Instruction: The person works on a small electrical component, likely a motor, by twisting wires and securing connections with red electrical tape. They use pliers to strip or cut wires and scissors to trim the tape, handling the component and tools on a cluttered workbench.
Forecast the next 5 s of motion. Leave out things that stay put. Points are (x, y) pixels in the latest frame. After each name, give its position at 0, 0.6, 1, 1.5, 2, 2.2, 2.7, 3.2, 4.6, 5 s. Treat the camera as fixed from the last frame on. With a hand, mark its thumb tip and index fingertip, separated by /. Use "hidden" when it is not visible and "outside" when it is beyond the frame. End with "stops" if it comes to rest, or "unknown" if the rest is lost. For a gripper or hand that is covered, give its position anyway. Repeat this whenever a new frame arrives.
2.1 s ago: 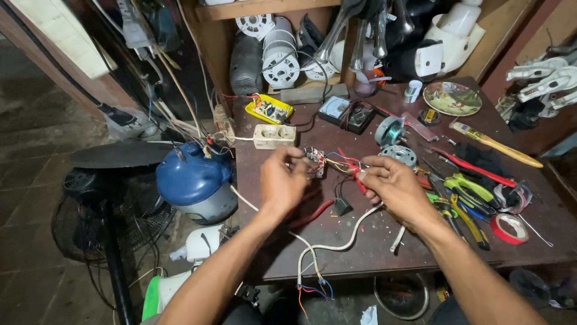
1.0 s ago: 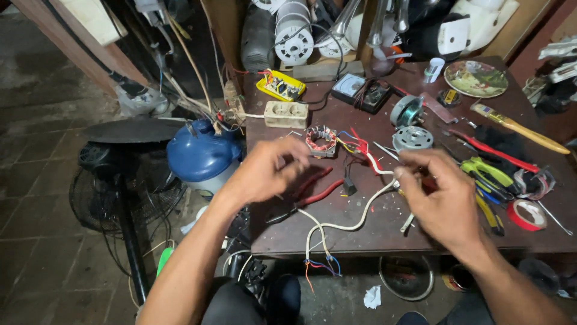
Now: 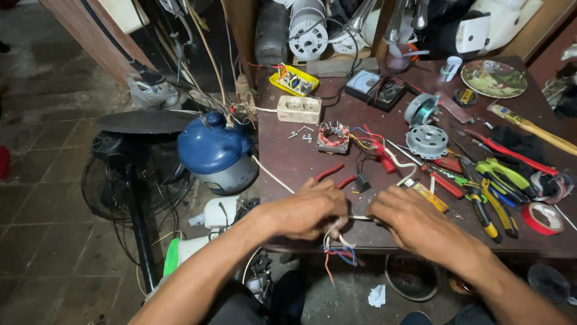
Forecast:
wavy white cable with red tape: (359, 218) (410, 177) (409, 186) (402, 184) (411, 178) (412, 189) (368, 188) stops
long white cable with blue wire ends: (341, 238) (351, 201) (353, 199) (357, 213) (330, 208) (329, 209) (329, 209) (286, 179) (271, 159) (271, 159)
red-handled combination pliers: (334, 177) (334, 177) (334, 177) (334, 177) (334, 177) (327, 181) (406, 209) (494, 158) (484, 153) (534, 203)
left hand: (317, 229)/(333, 228) (344, 206)/(349, 201) (351, 204)/(349, 200) (349, 217)/(353, 214) (319, 220)/(297, 192) (307, 207)/(303, 196) (349, 234)/(362, 212) (338, 222)/(355, 209) (231, 144)/(238, 130) (306, 198)/(307, 186)
right hand: (394, 221)/(371, 219) (379, 230)/(373, 215) (347, 215)/(343, 210) (363, 238)/(369, 249) (371, 231)/(366, 231) (366, 254)/(381, 258) (375, 221)/(377, 175) (482, 179)/(505, 174) (482, 156)/(503, 151) (435, 176)/(450, 158)

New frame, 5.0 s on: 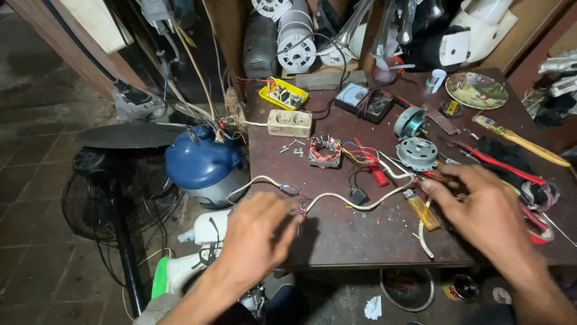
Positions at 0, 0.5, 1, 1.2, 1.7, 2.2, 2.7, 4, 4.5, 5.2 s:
wavy white cable with red tape: (362, 207) (363, 211) (365, 205) (363, 203) (356, 216) (400, 194) (383, 206) (402, 222) (387, 234) (392, 236)
long white cable with blue wire ends: (262, 178) (262, 178) (262, 178) (268, 185) (278, 199) (318, 214) (300, 214) (261, 192) (243, 199) hidden
red-handled combination pliers: (523, 215) (494, 192) stops
left hand: (299, 217)/(300, 204) (300, 241)/(306, 233) (300, 217)/(301, 211) (253, 175)/(255, 169) (279, 203)/(278, 207) (321, 223)/(328, 219) (301, 216)/(302, 219) (271, 197)/(269, 187) (305, 238)/(301, 204) (325, 169)/(329, 128)
right hand: (426, 189)/(440, 171) (411, 183)/(411, 175) (406, 184)/(405, 177) (405, 183)/(407, 176) (408, 183)/(412, 175) (337, 246)/(337, 205) (340, 244)/(349, 260) (342, 288)/(323, 261) (389, 176)/(395, 158) (397, 171)/(395, 163)

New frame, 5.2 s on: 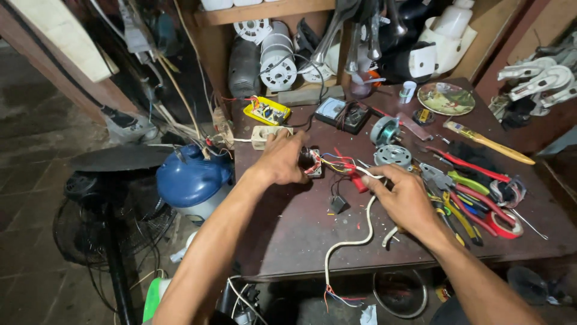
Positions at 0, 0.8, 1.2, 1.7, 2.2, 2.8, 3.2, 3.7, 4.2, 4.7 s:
motor stator with coloured leads and capacitor: (310, 162) (320, 168) (360, 200) (385, 187) (398, 172) (373, 190) (341, 205) (334, 207) (340, 202) (339, 201)
wavy white cable with red tape: (362, 241) (321, 277) (312, 294) (316, 277) (336, 252) (304, 256) (257, 261) (262, 262) (263, 266) (271, 264)
left hand: (304, 182)/(306, 143) (340, 191)/(297, 155) (368, 236)/(334, 173) (374, 222)/(346, 160) (345, 181)/(354, 188) (334, 208)/(334, 199) (295, 196)/(289, 181) (283, 202)/(287, 194) (303, 194)/(305, 220) (300, 205)/(303, 215)
right hand: (368, 180)/(365, 172) (351, 214)/(364, 172) (360, 245)/(364, 165) (368, 218)/(391, 155) (386, 193)/(411, 140) (368, 223)/(378, 160) (336, 233)/(340, 179) (331, 234)/(341, 182) (335, 225)/(351, 176) (332, 227)/(343, 176)

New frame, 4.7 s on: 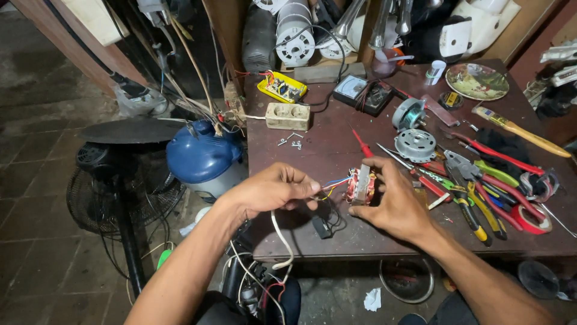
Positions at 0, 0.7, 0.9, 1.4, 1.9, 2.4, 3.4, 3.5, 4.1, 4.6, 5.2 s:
wavy white cable with red tape: (287, 246) (296, 240) (297, 238) (296, 237) (298, 241) (299, 241) (299, 236) (303, 236) (299, 233) (297, 231) (293, 234)
left hand: (320, 188)/(322, 198) (324, 191)/(329, 192) (326, 191)/(331, 192) (329, 188)/(333, 191) (331, 189)/(334, 201) (334, 181)/(337, 188) (329, 186)/(331, 174) (330, 187)/(332, 174) (340, 193)/(344, 175) (327, 169)/(343, 174) (330, 195)/(346, 179)
right hand: (351, 211)/(366, 159) (359, 215)/(369, 157) (361, 210)/(368, 172) (375, 190)/(370, 184) (382, 179)/(375, 171) (360, 218)/(353, 203) (381, 205)/(372, 190) (383, 195)/(377, 178) (394, 174)/(391, 161) (393, 177)/(387, 158) (389, 192)/(377, 179)

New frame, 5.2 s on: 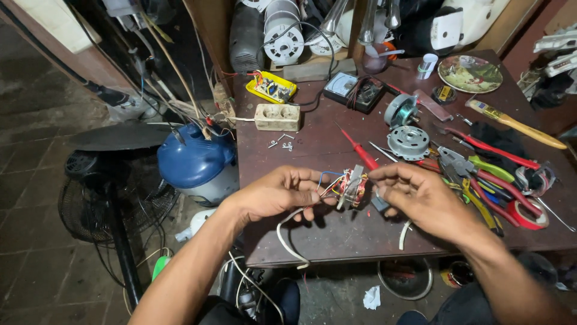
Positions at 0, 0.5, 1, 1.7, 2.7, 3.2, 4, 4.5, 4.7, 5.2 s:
wavy white cable with red tape: (283, 242) (297, 251) (300, 250) (299, 248) (297, 242) (299, 242) (293, 241) (294, 242) stops
left hand: (320, 200)/(336, 182) (320, 202)/(324, 199) (330, 192)/(329, 203) (333, 194)/(337, 208) (332, 182)/(337, 191) (331, 185)/(335, 191) (327, 178)/(331, 196) (333, 189)/(333, 205) (328, 188)/(333, 199) (332, 191)/(334, 208)
right hand: (381, 194)/(368, 181) (365, 227)/(354, 199) (354, 212)/(360, 185) (352, 185)/(352, 177) (343, 201)/(345, 185) (337, 208)/(331, 200) (344, 190)/(338, 184) (347, 199)/(348, 181) (345, 200)/(348, 189) (349, 195)/(345, 188)

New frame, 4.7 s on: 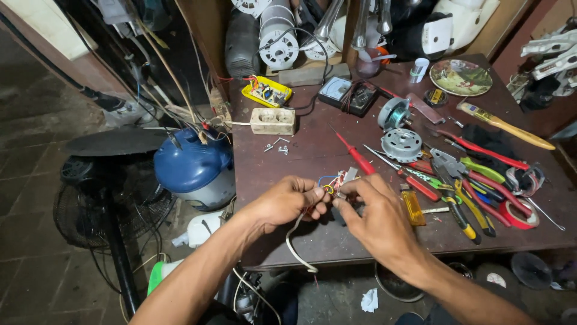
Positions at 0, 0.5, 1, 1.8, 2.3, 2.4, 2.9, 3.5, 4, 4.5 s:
motor stator with coloured leads and capacitor: (346, 180) (345, 180) (338, 194) hidden hidden hidden (338, 198) hidden hidden (345, 185)
left hand: (323, 191)/(327, 202) (326, 194)/(328, 210) (312, 202)/(315, 203) (319, 192)/(322, 204) (315, 188)/(316, 188) (315, 189)/(316, 189) (315, 185)/(318, 191) (313, 183)/(315, 195) (318, 191)/(315, 203) (310, 205)/(314, 192)
right hand: (339, 203)/(342, 192) (342, 197)/(339, 191) (332, 188)/(321, 170) (322, 189)/(323, 183) (321, 190)/(320, 181) (320, 190)/(317, 182) (324, 185)/(319, 179) (319, 193)/(319, 180) (325, 188)/(324, 185) (341, 194)/(340, 163)

